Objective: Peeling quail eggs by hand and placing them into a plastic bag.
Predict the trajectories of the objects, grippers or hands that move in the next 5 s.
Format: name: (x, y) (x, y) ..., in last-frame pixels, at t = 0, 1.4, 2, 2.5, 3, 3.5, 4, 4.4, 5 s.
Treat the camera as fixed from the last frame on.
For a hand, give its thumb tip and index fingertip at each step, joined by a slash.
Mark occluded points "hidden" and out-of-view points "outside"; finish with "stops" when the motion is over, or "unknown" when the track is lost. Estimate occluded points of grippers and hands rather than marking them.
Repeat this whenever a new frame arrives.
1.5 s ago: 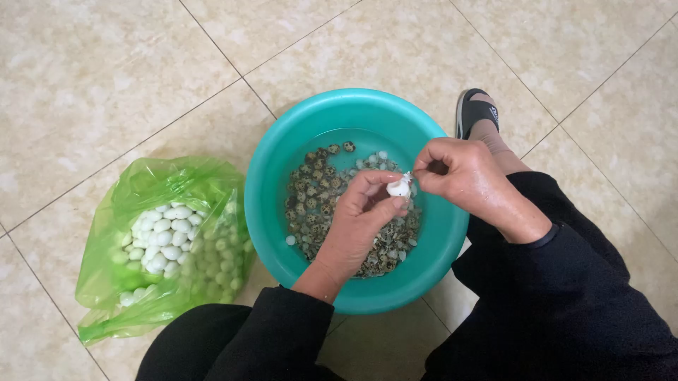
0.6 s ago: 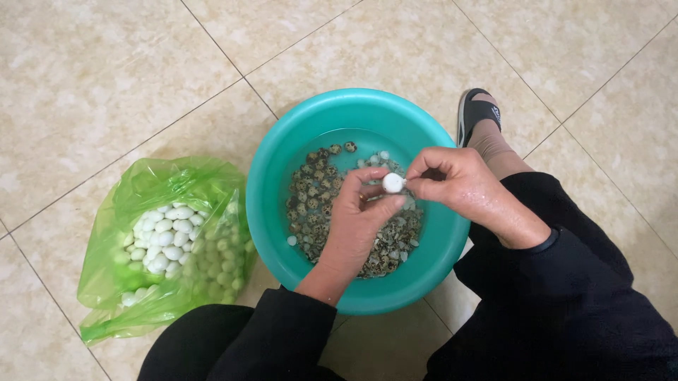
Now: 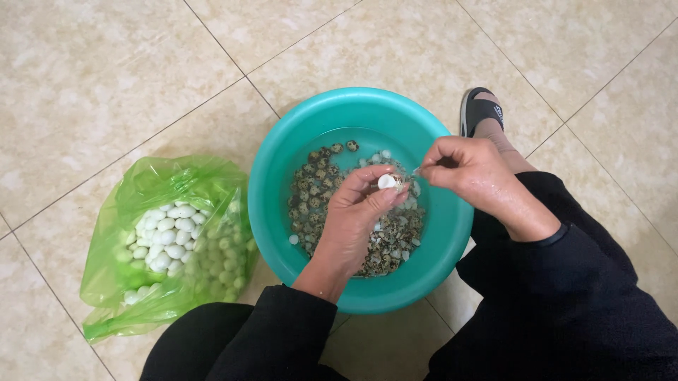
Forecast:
quail egg: (389, 183) (394, 186) (399, 185) (401, 188) (402, 187) (390, 187) (377, 178) (368, 176) (357, 172)
left hand: (395, 189)/(393, 170) (403, 198)/(395, 174) (404, 194)/(399, 165) (406, 200)/(400, 181) (401, 195)/(397, 173) (399, 190)/(392, 177) (366, 176)/(373, 162) (357, 179)/(358, 160) (348, 177)/(342, 157)
right hand: (425, 176)/(426, 176) (418, 186)/(418, 188) (419, 183)/(418, 179) (417, 185)/(416, 187) (424, 181)/(422, 187) (422, 176)/(423, 179) (436, 167)/(439, 172) (454, 159)/(449, 157) (481, 145)/(474, 140)

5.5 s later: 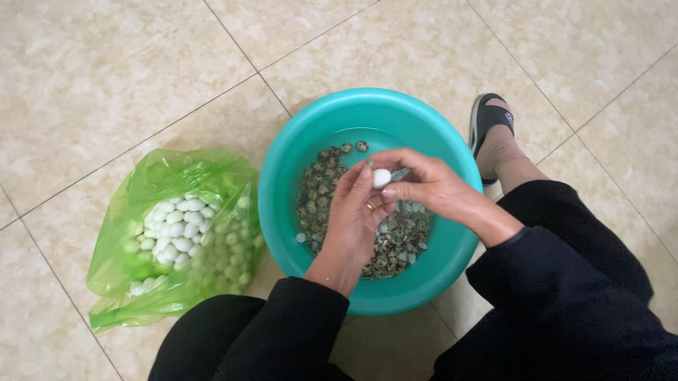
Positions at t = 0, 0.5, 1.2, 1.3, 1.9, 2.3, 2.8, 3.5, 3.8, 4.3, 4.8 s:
quail egg: (380, 178) (393, 156) (401, 156) (404, 147) (268, 206) hidden hidden hidden hidden hidden hidden
quail egg: hidden hidden hidden hidden hidden hidden hidden (378, 176) (385, 172) (416, 192) (413, 210)
left hand: (365, 166)/(369, 165) (399, 220)/(387, 212) (365, 195)/(360, 192) (364, 196)/(361, 197) (372, 208)/(369, 210) (376, 200)/(370, 202) (364, 203)/(358, 196) (377, 176)/(374, 170) (390, 174)/(372, 151) (431, 207)/(416, 178) (424, 220)/(413, 200)
right hand: (384, 192)/(373, 159) (395, 158)/(388, 154) (399, 165)/(393, 154) (401, 158)/(398, 150) (264, 215)/(259, 206) (303, 175)/(295, 171) (435, 155)/(447, 155) (384, 178)/(380, 169) (401, 159)/(405, 154) (433, 192)/(430, 187) (427, 205)/(437, 211)

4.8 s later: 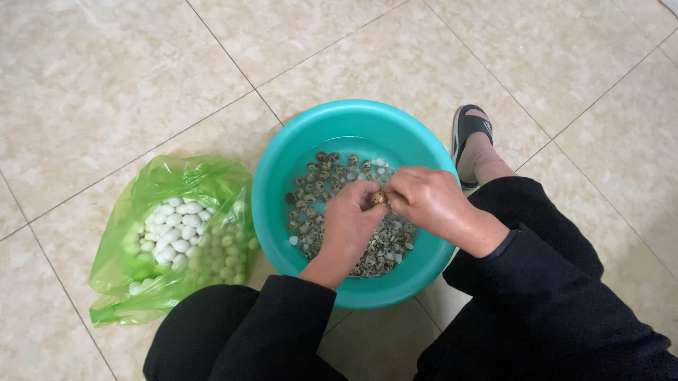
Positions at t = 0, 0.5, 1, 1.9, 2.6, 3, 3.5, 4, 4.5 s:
quail egg: (377, 198) (377, 186) (372, 183) (379, 181) (377, 181) (379, 186) (380, 185) stops
left hand: (388, 207)/(378, 191) (383, 198)/(382, 178) (376, 192)/(375, 171) (383, 188)/(382, 168) (387, 190)/(375, 173) (387, 194)/(376, 177) (391, 191)/(379, 175) (389, 186)/(382, 160) (390, 191)/(381, 177)
right hand: (387, 192)/(396, 196) (399, 181)/(398, 180) (391, 181)/(387, 182) (400, 181)/(395, 182) (394, 185)/(392, 182) (392, 183)/(393, 188) (397, 185)/(394, 186) (412, 172)/(412, 171) (399, 176)/(397, 180)

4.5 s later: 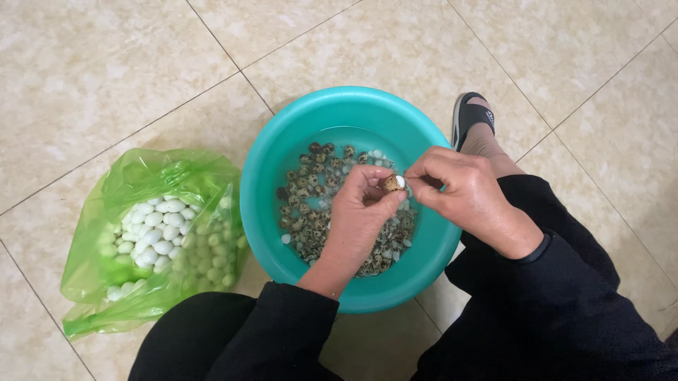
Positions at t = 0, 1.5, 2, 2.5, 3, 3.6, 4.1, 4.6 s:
left hand: (401, 194)/(391, 177) (408, 203)/(400, 179) (406, 195)/(402, 169) (405, 192)/(397, 170) (407, 196)/(401, 177) stops
right hand: (412, 179)/(411, 183) (415, 187)/(416, 191) (419, 194)/(418, 192) (415, 180)/(412, 178) (418, 177)/(416, 184) (420, 178)/(418, 185) stops

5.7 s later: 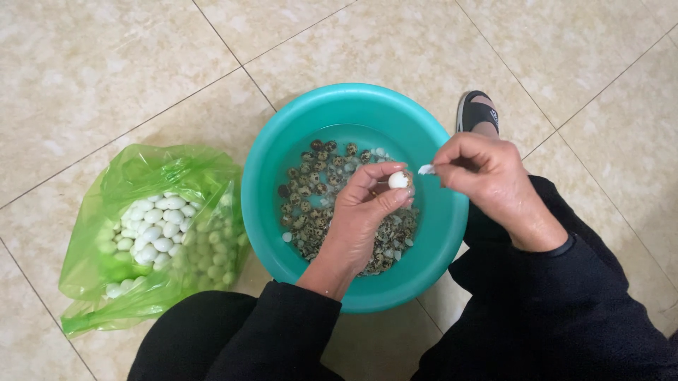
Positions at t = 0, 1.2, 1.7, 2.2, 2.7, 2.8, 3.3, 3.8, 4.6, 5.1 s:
quail egg: (399, 181) (401, 189) (400, 185) (382, 178) (369, 175) (367, 175) (372, 178) (389, 188) (399, 205) (400, 206)
left hand: (407, 192)/(404, 168) (412, 199)/(399, 179) (409, 195)/(400, 176) (384, 176)/(377, 158) (354, 167)/(363, 173) (348, 165)/(362, 175) (379, 174)/(375, 173) (379, 179)/(394, 185) (399, 187)/(390, 208) (403, 189)/(393, 211)
right hand: (438, 179)/(438, 179) (420, 191)/(421, 195) (426, 191)/(425, 189) (418, 194)/(421, 196) (431, 186)/(432, 190) (435, 185)/(435, 189) (439, 183)/(438, 185) (461, 166)/(463, 170) (411, 193)/(413, 193) (411, 184)/(419, 198)

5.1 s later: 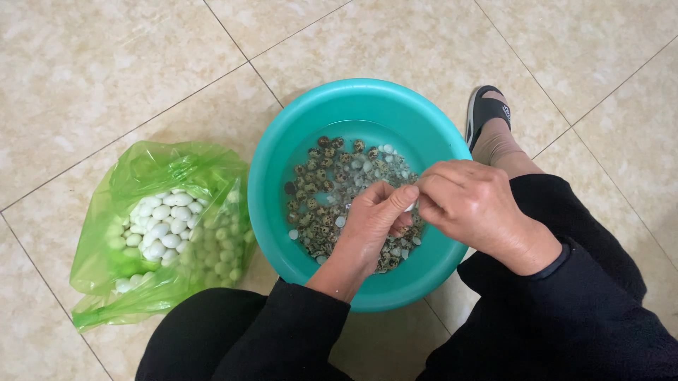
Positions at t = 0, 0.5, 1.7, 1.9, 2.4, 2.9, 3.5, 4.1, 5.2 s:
quail egg: (409, 203) (417, 192) (420, 198) (420, 202) (398, 194) (377, 186) (218, 205) hidden hidden
left hand: (412, 186)/(402, 207) (425, 195)/(418, 202) (423, 210)/(418, 188) (421, 209)/(420, 186) (384, 183)/(394, 148) (363, 182)/(371, 154) (197, 206)/(212, 199) (347, 215)/(334, 188) (365, 155)/(365, 155)
right hand: (421, 180)/(428, 195) (438, 183)/(436, 193) (440, 178)/(440, 191) (440, 179)/(441, 191) (446, 177)/(448, 182) (432, 175)/(423, 155) (442, 142)/(428, 120) (428, 188)/(428, 179) (371, 175)/(374, 155)

